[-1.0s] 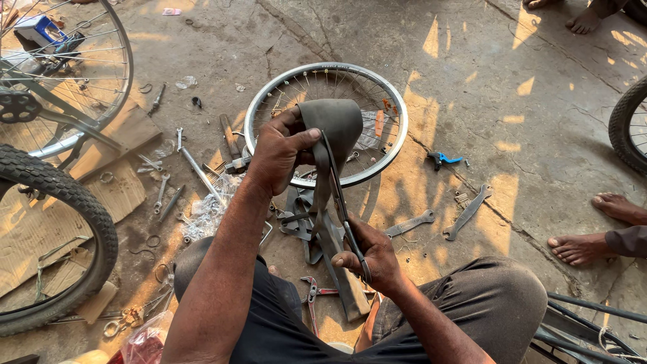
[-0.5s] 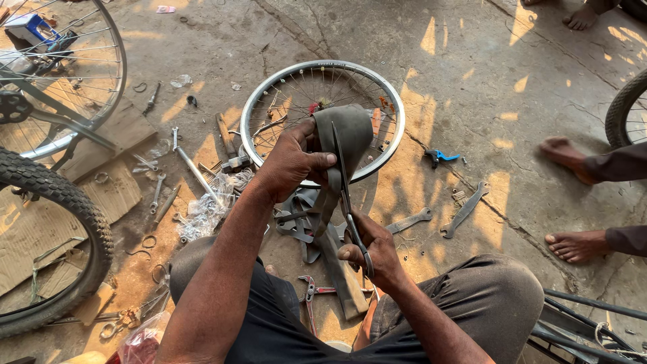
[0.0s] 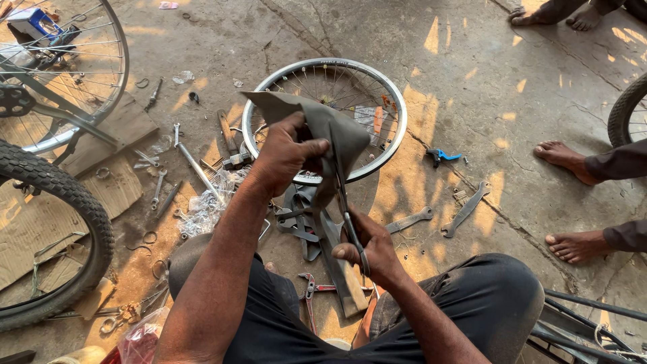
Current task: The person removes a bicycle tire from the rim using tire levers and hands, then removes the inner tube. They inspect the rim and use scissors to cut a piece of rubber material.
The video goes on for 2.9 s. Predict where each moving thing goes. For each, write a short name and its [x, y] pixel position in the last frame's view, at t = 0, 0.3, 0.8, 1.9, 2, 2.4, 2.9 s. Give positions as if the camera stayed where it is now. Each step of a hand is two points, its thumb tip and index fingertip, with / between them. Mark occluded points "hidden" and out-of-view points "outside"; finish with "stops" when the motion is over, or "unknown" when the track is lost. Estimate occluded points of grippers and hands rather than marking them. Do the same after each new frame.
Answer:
left hand: [326, 141]/[327, 125] [334, 151]/[334, 129] [323, 140]/[321, 122] [334, 153]/[334, 131] [334, 155]/[333, 130] [323, 136]/[320, 119] [328, 155]/[328, 140]

